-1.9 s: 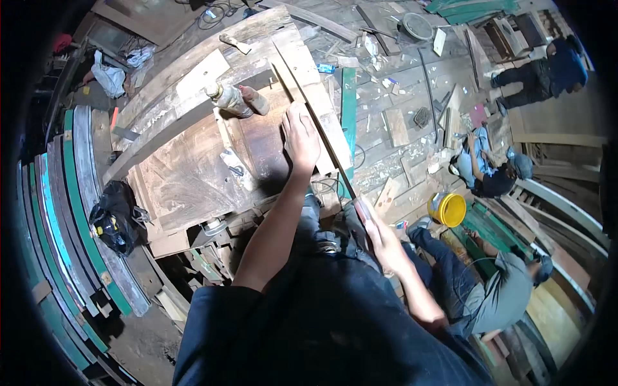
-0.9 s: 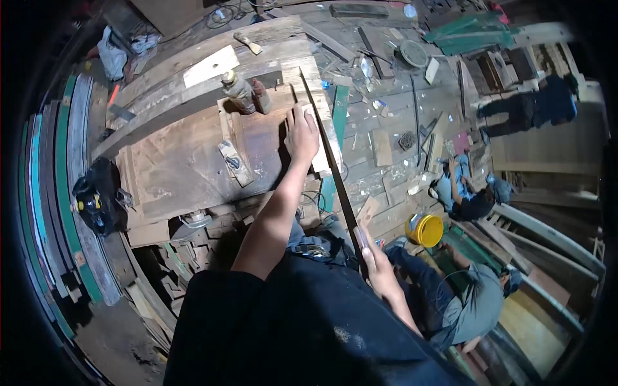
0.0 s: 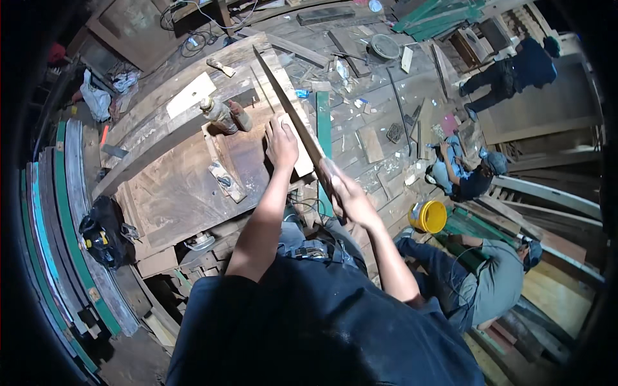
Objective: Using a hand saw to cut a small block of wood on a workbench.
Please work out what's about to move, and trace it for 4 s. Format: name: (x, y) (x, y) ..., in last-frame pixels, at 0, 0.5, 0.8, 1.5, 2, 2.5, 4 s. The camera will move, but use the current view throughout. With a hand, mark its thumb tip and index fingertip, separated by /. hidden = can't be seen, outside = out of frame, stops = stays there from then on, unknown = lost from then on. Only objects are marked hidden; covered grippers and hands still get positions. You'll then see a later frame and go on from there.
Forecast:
hand saw with red-brown handle: (308, 141) (361, 164) (367, 189) (332, 160) (321, 167) (332, 172) (337, 182)
right hand: (334, 179)/(327, 164) (363, 202)/(372, 183) (365, 224)/(373, 210) (353, 227)/(354, 202) (343, 226)/(345, 197) (344, 262)/(355, 204) (368, 254)/(370, 255)

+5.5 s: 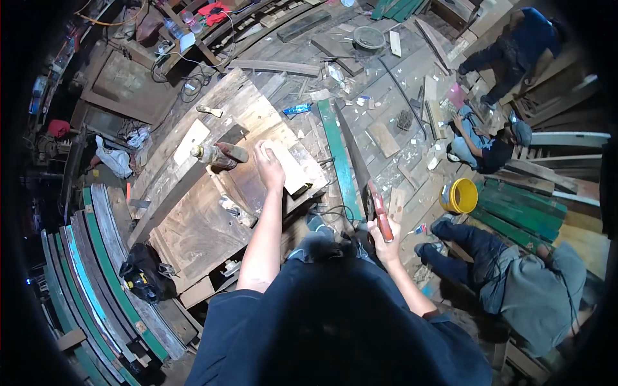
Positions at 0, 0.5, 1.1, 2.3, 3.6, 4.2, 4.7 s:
hand saw with red-brown handle: (361, 172) (377, 206) (398, 231) (401, 261) (391, 208) (392, 249) (395, 228)
small pale wood block: (289, 168) (289, 167) (287, 170) (252, 115) (260, 150) stops
left hand: (267, 146)/(264, 141) (269, 144)/(267, 141) (281, 147)/(254, 141) (246, 116)/(225, 104) (253, 150)/(239, 135) (287, 187)/(279, 182) (295, 213)/(288, 206)
right hand: (370, 221)/(374, 229) (386, 240)/(389, 237) (402, 251)/(406, 254) (401, 268)/(403, 266) (405, 228)/(406, 225) (400, 263)/(405, 266) (398, 241)/(399, 239)

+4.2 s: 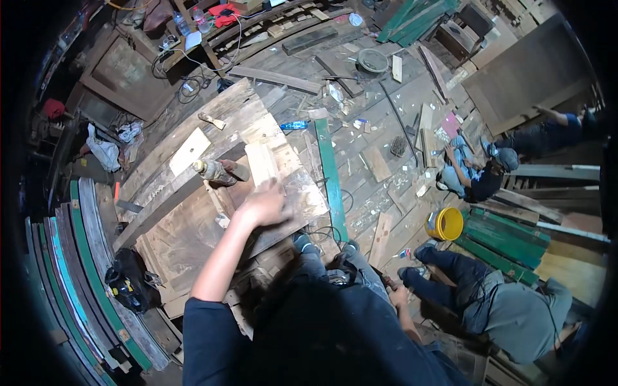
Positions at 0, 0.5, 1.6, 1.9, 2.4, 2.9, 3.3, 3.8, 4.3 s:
hand saw with red-brown handle: (380, 274) (386, 256) (381, 217) (375, 236) (364, 241) (360, 237) (363, 232) (427, 221) (475, 208)
left hand: (290, 213)/(281, 205) (300, 241)/(294, 235) (399, 279)/(396, 258) (398, 303)/(393, 275) (389, 305)/(381, 274) (387, 302)/(377, 275) (392, 307)/(387, 283) (411, 303)/(404, 281) (422, 290)/(419, 278)
right hand: (387, 288)/(392, 290) (388, 268)/(389, 266) (434, 284)/(437, 283) (442, 264)/(435, 263) (437, 273)/(429, 273) (435, 277)/(431, 275) (435, 281)/(431, 277) (459, 258)/(453, 233) (488, 232)/(486, 213)

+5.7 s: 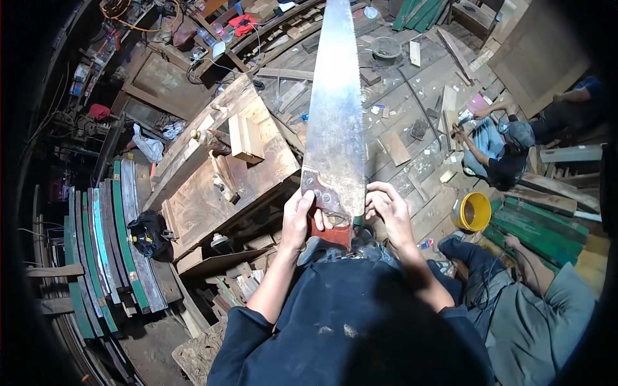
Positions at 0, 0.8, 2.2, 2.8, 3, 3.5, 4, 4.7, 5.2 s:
hand saw with red-brown handle: (335, 130) (317, 119) (273, 93) (304, 129) (303, 137) (291, 117) (282, 138) (282, 146) (280, 63)
left hand: (307, 192)/(323, 194) (301, 200)/(318, 190) (285, 207)/(305, 184) (313, 179)/(319, 181) (308, 178)/(312, 182) (285, 177)/(281, 158) (279, 204)/(289, 183) (249, 152)/(253, 150) (248, 137)/(236, 123)
right hand: (375, 198)/(370, 188) (331, 202)/(337, 195) (321, 196)/(324, 188) (327, 222)/(325, 202) (316, 217)/(316, 193) (301, 172)/(291, 170) (301, 184)/(288, 184) (274, 194)/(290, 182) (282, 229)/(278, 206)

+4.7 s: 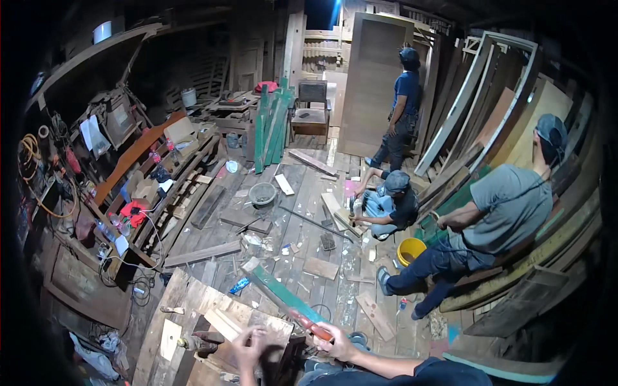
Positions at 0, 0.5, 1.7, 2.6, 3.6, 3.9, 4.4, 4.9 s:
hand saw with red-brown handle: (287, 309) (290, 241) (256, 335) (233, 329) (209, 317) (236, 332) (215, 317) (264, 342)
left hand: (257, 333)/(258, 329) (228, 326)/(209, 319) (214, 328)/(210, 327) (218, 325)/(206, 324) (219, 323)/(206, 322) (220, 327)/(208, 326) (221, 321)/(209, 320) (222, 327)/(207, 326)
right hand: (314, 342)/(312, 329) (391, 312)/(364, 319) (301, 355)/(306, 351) (271, 346)/(272, 343) (239, 334)/(243, 335) (280, 352)/(279, 350) (247, 336)/(249, 334) (316, 363)/(308, 358)

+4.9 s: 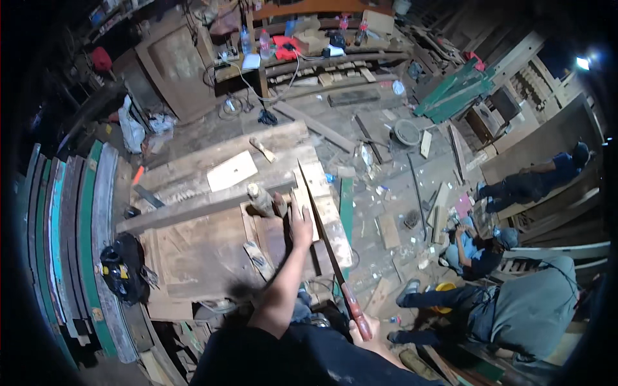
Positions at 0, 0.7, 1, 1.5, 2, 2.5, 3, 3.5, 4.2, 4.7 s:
hand saw with red-brown handle: (334, 262) (340, 267) (298, 193) (333, 261) (336, 264) (321, 187) (330, 245) (343, 275) (345, 266) (312, 194)
small pale wood block: (306, 212) (310, 216) (275, 207) (307, 215) (304, 217) (307, 206) (305, 215) (311, 214) (310, 213) (301, 207)
left hand: (305, 208)/(292, 194) (309, 206)/(299, 194) (278, 205)/(280, 201) (302, 204)/(293, 193) (298, 203)/(288, 194) (303, 203)/(297, 191) (302, 202)/(292, 192) (306, 201)/(296, 190) (308, 202)/(297, 191) (302, 204)/(294, 193)
right hand: (350, 321)/(350, 311) (355, 326)/(355, 310) (304, 243)/(307, 233) (348, 321)/(348, 316) (344, 313)/(340, 304) (315, 229)/(317, 228) (345, 307)/(346, 300) (363, 328)/(361, 316) (362, 323)/(360, 309) (318, 238)/(320, 238)

